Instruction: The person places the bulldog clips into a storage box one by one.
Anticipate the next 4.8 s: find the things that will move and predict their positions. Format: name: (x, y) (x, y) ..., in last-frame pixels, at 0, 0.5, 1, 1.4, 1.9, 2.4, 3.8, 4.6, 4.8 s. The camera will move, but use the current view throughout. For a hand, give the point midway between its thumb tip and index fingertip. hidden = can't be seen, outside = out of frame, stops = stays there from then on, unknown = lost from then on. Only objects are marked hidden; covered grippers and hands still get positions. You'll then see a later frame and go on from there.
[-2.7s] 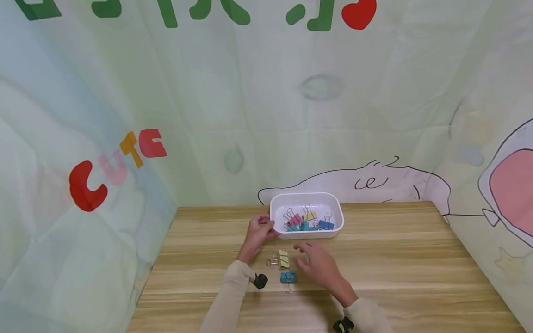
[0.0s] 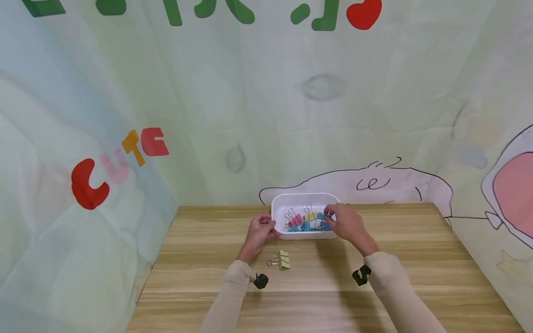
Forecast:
teal binder clip: (321, 216) (324, 201) (322, 193) (323, 196) (314, 222) stops
right hand: (313, 217) (316, 201) (313, 192) (315, 185) (313, 184) (298, 198) (272, 260) (282, 259) (286, 255)

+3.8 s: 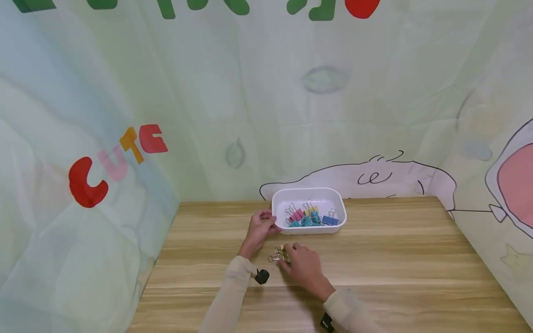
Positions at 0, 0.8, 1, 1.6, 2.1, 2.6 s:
yellow binder clip: (284, 254) (287, 253) (291, 250) (305, 231) (318, 202) (321, 191)
right hand: (273, 256) (283, 254) (287, 251) (299, 229) (311, 201) (314, 190)

